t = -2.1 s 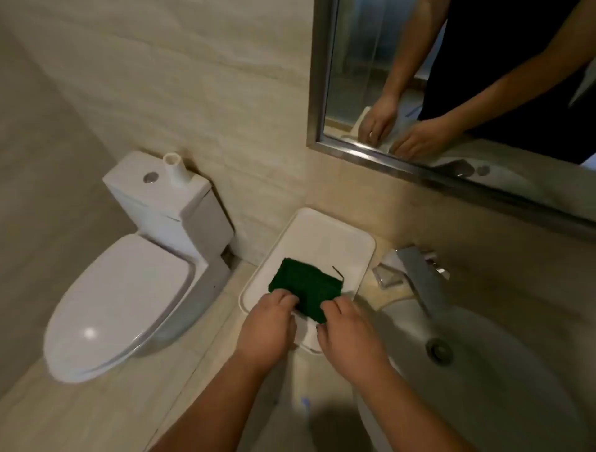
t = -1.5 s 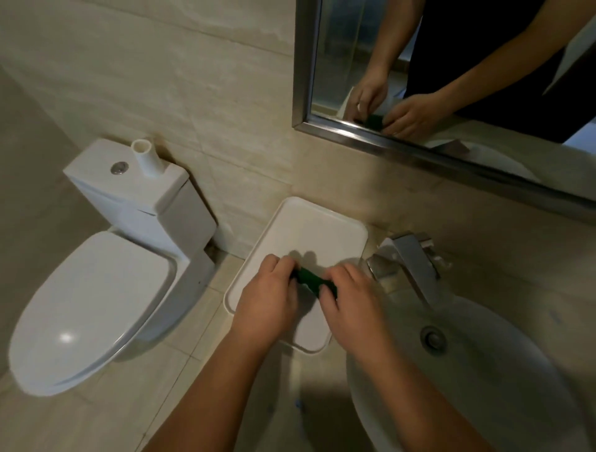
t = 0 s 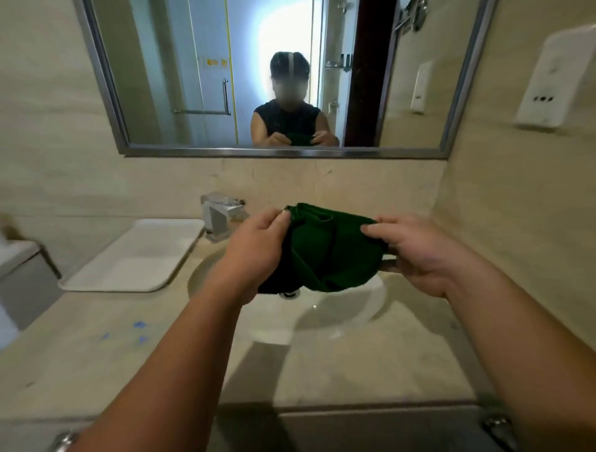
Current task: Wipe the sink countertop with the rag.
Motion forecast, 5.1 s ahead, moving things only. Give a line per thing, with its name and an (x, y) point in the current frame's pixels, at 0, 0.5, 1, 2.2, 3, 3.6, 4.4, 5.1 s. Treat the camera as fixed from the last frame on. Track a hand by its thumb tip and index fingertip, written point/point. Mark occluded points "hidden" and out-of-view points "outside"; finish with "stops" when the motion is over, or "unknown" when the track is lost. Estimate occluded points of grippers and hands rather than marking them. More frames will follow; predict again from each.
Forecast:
dark green rag: (324, 250) (396, 289) (417, 289) (500, 330) (483, 345) (345, 312) (392, 318) (461, 272)
left hand: (290, 209)/(306, 225) (397, 248)/(407, 264) (401, 217)/(410, 234) (414, 369)/(376, 324) (340, 431)/(319, 360) (335, 423)/(320, 353) (393, 375)/(352, 341) (415, 325)/(372, 315)
right hand: (366, 231)/(357, 237) (419, 297)/(399, 299) (470, 272)/(403, 287) (479, 316)/(480, 305) (460, 308)/(450, 301) (346, 308)/(340, 302) (395, 295)/(371, 285) (458, 265)/(455, 257)

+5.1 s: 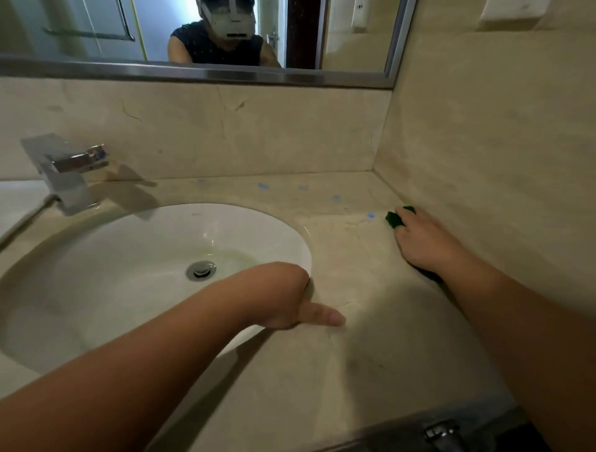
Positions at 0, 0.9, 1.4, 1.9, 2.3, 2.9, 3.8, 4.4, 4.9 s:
dark green rag: (406, 233) (390, 212) (327, 201) (352, 198) (250, 221) (256, 191) (229, 205) (355, 215) (284, 195)
left hand: (345, 318)/(292, 304) (341, 309)/(334, 256) (307, 295)/(301, 266) (207, 233)/(202, 192) (190, 231)/(197, 187) (146, 241)/(152, 191) (154, 235)/(160, 189) (292, 308)/(307, 258) (209, 257)/(217, 220)
right hand: (402, 225)/(399, 215) (383, 217)/(379, 222) (332, 173)/(314, 164) (349, 195)/(348, 202) (247, 202)/(229, 199) (254, 190)/(245, 177) (225, 197)/(219, 184) (356, 212)/(367, 199) (292, 166)/(281, 162)

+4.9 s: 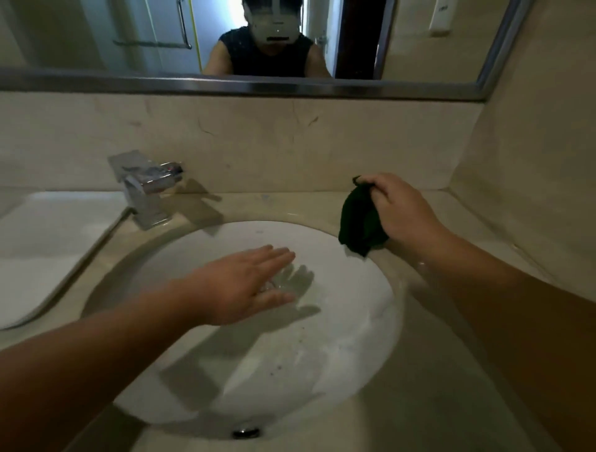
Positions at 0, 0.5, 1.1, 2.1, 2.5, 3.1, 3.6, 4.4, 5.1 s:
dark green rag: (361, 220) (324, 208) (265, 196) (208, 228) (211, 199) (344, 247) (374, 269) (115, 333) outside
left hand: (291, 292)/(292, 245) (192, 267)/(192, 213) (191, 269)/(194, 211) (157, 272)/(172, 228) (156, 273)/(175, 225) (167, 281)/(176, 237) (194, 276)/(198, 249) (103, 303)/(160, 275) outside
right hand: (375, 190)/(359, 183) (333, 204)/(339, 203) (257, 202)/(263, 193) (210, 222)/(190, 217) (192, 221)/(191, 215) (330, 230)/(324, 217) (344, 233)/(358, 244) (168, 316)/(163, 321) (266, 424)/(286, 406)

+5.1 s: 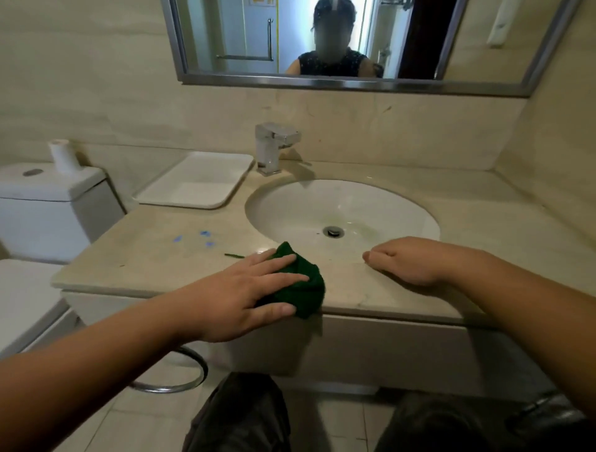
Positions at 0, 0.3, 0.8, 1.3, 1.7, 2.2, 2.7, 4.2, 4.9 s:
dark green rag: (293, 282) (372, 282) (320, 245) (253, 249) (287, 221) (108, 245) (202, 229) (173, 218) (249, 213)
left hand: (292, 305)/(306, 270) (368, 281)/(378, 262) (308, 247)/(322, 226) (248, 262)/(251, 233) (279, 228)/(293, 205) (115, 257)/(103, 248) (214, 237)/(203, 215) (170, 229)/(172, 205) (225, 216)/(242, 192)
right hand: (361, 253)/(366, 263) (394, 257)/(386, 265) (365, 254)/(358, 252) (303, 287)/(312, 259) (303, 286)/(312, 257) (238, 300)/(255, 236) (260, 306)/(271, 239) (232, 303)/(250, 228) (255, 261)/(276, 223)

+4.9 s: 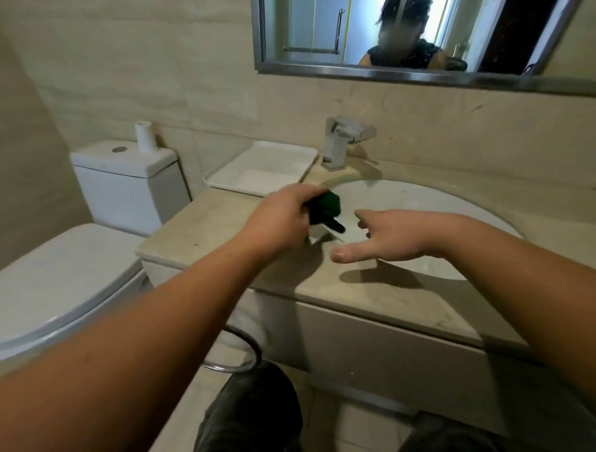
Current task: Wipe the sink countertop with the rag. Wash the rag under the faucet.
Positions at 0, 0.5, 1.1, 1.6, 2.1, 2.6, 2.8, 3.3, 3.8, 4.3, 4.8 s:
dark green rag: (323, 209) (227, 233) (411, 266) (437, 203) (377, 194) (358, 187) (350, 193) (361, 193) (359, 188) (362, 190) (373, 193)
left hand: (300, 209)/(318, 187) (223, 247)/(241, 223) (406, 271)/(428, 257) (429, 187)/(432, 185) (377, 163)/(380, 166) (358, 161)/(357, 161) (364, 162)/(359, 161) (361, 152)/(365, 151) (356, 160)/(361, 153) (363, 168)/(362, 160) (365, 172)/(371, 170)
right hand: (330, 260)/(347, 222) (305, 310)/(313, 231) (410, 288)/(410, 232) (466, 181)/(452, 188) (419, 175)/(411, 175) (371, 129)/(374, 143) (375, 130)/(381, 143) (377, 200)/(370, 198) (365, 172)/(371, 184) (376, 166)/(375, 168) (365, 154)/(365, 159)

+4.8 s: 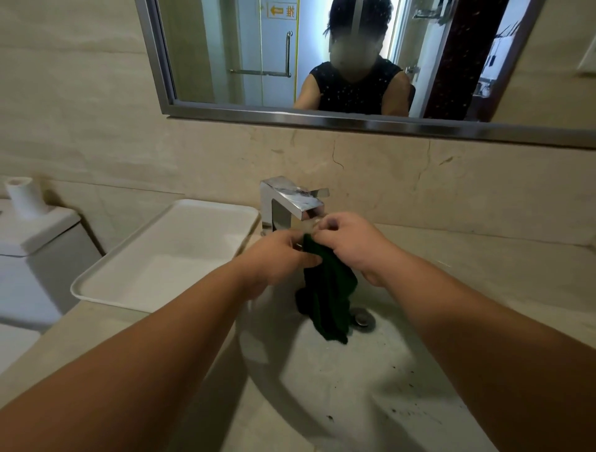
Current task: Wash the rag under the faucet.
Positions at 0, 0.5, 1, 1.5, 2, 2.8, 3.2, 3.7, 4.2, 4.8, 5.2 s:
dark green rag: (327, 289) (312, 305) (316, 283) (313, 288) (318, 280) (313, 265) (333, 271) (337, 260) (322, 266) (357, 281) (414, 328)
left hand: (314, 260)/(323, 255) (297, 273)/(298, 277) (299, 229)/(306, 236) (321, 250)/(322, 255) (283, 234)/(298, 226) (335, 274)/(323, 262) (320, 284)/(308, 287) (311, 255)/(330, 255) (313, 257)/(321, 261) (347, 272)/(361, 289) (442, 318)/(449, 321)
right hand: (313, 232)/(313, 239) (290, 245)/(283, 259) (326, 260)/(328, 270) (336, 239)/(318, 229) (309, 302)/(312, 289) (326, 242)/(317, 243) (345, 232)/(345, 235) (346, 238)/(341, 226) (329, 244)/(322, 260) (387, 274)/(373, 260) (445, 347)/(409, 250)

